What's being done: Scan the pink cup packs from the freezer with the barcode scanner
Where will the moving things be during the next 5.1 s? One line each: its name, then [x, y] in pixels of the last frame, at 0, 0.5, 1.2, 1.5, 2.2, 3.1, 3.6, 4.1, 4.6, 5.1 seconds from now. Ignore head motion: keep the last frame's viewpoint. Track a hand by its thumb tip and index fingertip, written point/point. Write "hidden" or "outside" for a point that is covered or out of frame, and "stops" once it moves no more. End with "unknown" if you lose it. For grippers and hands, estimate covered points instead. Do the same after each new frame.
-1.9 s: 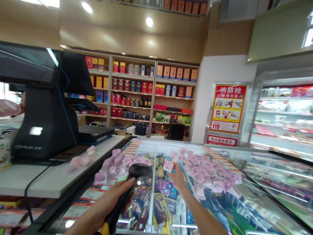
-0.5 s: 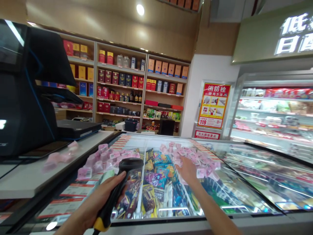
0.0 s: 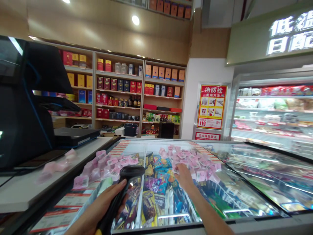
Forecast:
black and yellow barcode scanner: [120, 191] [129, 191] [82, 197] [70, 205] [118, 197] [118, 197] [111, 197] [95, 192] [89, 193] [115, 193]
pink cup pack: [176, 168] [165, 163] [143, 171] [131, 171] hidden hidden hidden hidden hidden hidden
pink cup pack: hidden hidden hidden hidden [179, 175] [163, 166] [155, 167] [146, 170] [129, 168] hidden
left hand: [128, 180]/[128, 192] [135, 182]/[133, 195] [94, 184]/[93, 195] [83, 190]/[87, 195] [126, 182]/[125, 196] [125, 185]/[123, 197] [119, 184]/[120, 193] [106, 177]/[104, 191] [100, 178]/[99, 191] [124, 178]/[122, 192]
right hand: [178, 174]/[175, 171] [168, 168]/[166, 153] [143, 175]/[145, 160] [131, 176]/[135, 160] [179, 177]/[179, 172] [166, 164]/[166, 164] [159, 163]/[159, 163] [146, 166]/[146, 164] [132, 168]/[129, 162] [176, 167]/[174, 159]

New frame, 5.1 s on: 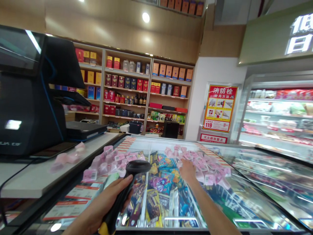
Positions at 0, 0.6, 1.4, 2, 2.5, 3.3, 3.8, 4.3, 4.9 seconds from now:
black and yellow barcode scanner: [125, 189] [134, 190] [106, 186] [115, 186] [131, 188] [125, 191] [118, 184] [102, 181] [114, 171]
pink cup pack: [180, 165] [172, 167] [151, 166] hidden hidden hidden hidden hidden hidden
pink cup pack: hidden hidden hidden hidden [174, 168] [163, 166] [160, 164] [141, 163] hidden
left hand: [133, 175]/[131, 188] [141, 179]/[139, 194] [116, 175]/[114, 188] [124, 175]/[122, 189] [139, 177]/[137, 189] [134, 178]/[132, 188] [128, 172]/[126, 184] [112, 171]/[112, 180] [120, 166]/[119, 180]
right hand: [183, 167]/[180, 159] [176, 166]/[173, 165] [156, 166]/[152, 164] [172, 162]/[170, 158] [179, 167]/[177, 167] [169, 165]/[165, 164] [165, 164]/[162, 163] [145, 156]/[146, 154] [153, 149]/[155, 144]

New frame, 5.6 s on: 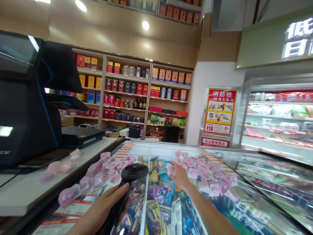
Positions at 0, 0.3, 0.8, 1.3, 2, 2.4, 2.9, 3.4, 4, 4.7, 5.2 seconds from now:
black and yellow barcode scanner: [123, 195] [115, 209] [117, 213] [126, 210] [104, 205] [91, 208] [117, 207] [134, 207] [128, 207] [131, 201] [137, 194]
pink cup pack: [171, 170] [166, 173] [161, 178] [166, 168] [159, 170] [142, 169] hidden hidden hidden hidden hidden
pink cup pack: hidden hidden hidden hidden hidden hidden [175, 177] [177, 169] [175, 168] [173, 169] [171, 168]
left hand: [131, 184]/[129, 200] [126, 194]/[122, 210] [128, 197]/[127, 208] [135, 195]/[132, 208] [119, 188]/[113, 204] [105, 192]/[102, 209] [128, 192]/[124, 207] [143, 192]/[140, 208] [137, 192]/[134, 206] [141, 183]/[142, 198] [145, 179]/[142, 191]
right hand: [172, 174]/[171, 164] [172, 179]/[167, 173] [162, 179]/[161, 170] [171, 169]/[170, 172] [163, 171]/[163, 173] [146, 169]/[145, 171] [174, 172]/[173, 167] [182, 165]/[180, 169] [178, 166]/[179, 169] [176, 165]/[176, 169] [174, 165]/[175, 169]

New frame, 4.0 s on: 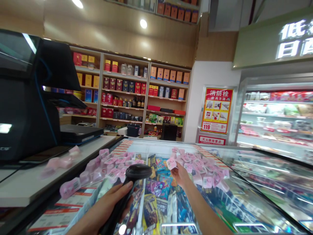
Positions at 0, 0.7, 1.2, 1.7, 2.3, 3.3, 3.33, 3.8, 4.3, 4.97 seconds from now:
black and yellow barcode scanner: [126, 195] [129, 190] [134, 184] [131, 183] [137, 180] [140, 186] [141, 187] [134, 185] [107, 176] [112, 172]
pink cup pack: [172, 163] [169, 163] [168, 163] [167, 162] [169, 162] [169, 167] [169, 167] [171, 167] [154, 162] hidden
left hand: [134, 181]/[132, 194] [138, 174]/[139, 187] [141, 170]/[139, 182] [139, 171]/[136, 181] [143, 166]/[144, 175] [148, 175]/[146, 184] [148, 175]/[146, 184] [140, 173]/[138, 183] [115, 164]/[114, 174] [120, 161]/[119, 171]
right hand: [174, 161]/[175, 164] [172, 160]/[172, 164] [170, 160]/[171, 164] [170, 159]/[170, 162] [172, 159]/[172, 163] [172, 161]/[171, 165] [172, 161]/[171, 166] [173, 162]/[172, 166] [152, 160]/[151, 159] [146, 156]/[147, 153]

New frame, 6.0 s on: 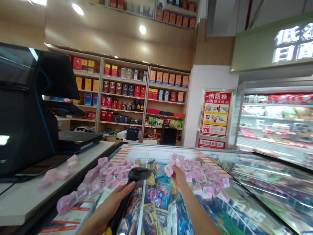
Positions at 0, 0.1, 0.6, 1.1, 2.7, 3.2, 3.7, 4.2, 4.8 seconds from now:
black and yellow barcode scanner: [127, 195] [130, 195] [129, 196] [131, 194] [112, 189] [130, 191] [132, 193] [129, 194] [122, 190]
pink cup pack: [169, 170] [169, 171] [167, 169] [164, 171] [142, 172] hidden hidden hidden hidden
pink cup pack: hidden hidden hidden hidden hidden [185, 177] [167, 171] [166, 171] [152, 170]
left hand: [138, 182]/[135, 195] [139, 182]/[136, 195] [138, 180]/[139, 192] [138, 177]/[141, 187] [122, 175]/[121, 184] [139, 178]/[137, 192] [140, 179]/[138, 191] [138, 180]/[136, 193] [131, 176]/[130, 188]

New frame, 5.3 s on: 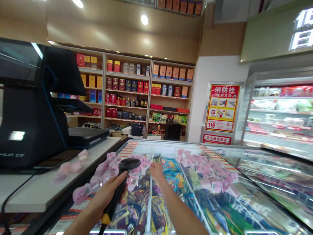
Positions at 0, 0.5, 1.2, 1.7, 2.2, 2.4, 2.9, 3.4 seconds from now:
black and yellow barcode scanner: [119, 185] [139, 188] [145, 192] [142, 193] [142, 192] [128, 188] [113, 191] [132, 185]
pink cup pack: hidden [186, 164] [187, 168] [173, 167] [172, 167] [169, 169] [150, 168] hidden
left hand: [129, 172]/[126, 183] [148, 175]/[144, 187] [154, 179]/[151, 191] [150, 178]/[147, 190] [149, 178]/[146, 191] [138, 174]/[136, 184] [124, 175]/[122, 186] [142, 172]/[139, 183]
right hand: [152, 168]/[148, 169] [187, 169]/[185, 164] [189, 165]/[188, 164] [177, 163]/[174, 166] [175, 163]/[173, 168] [172, 164]/[170, 169] [153, 170]/[153, 172] [181, 163]/[180, 160]

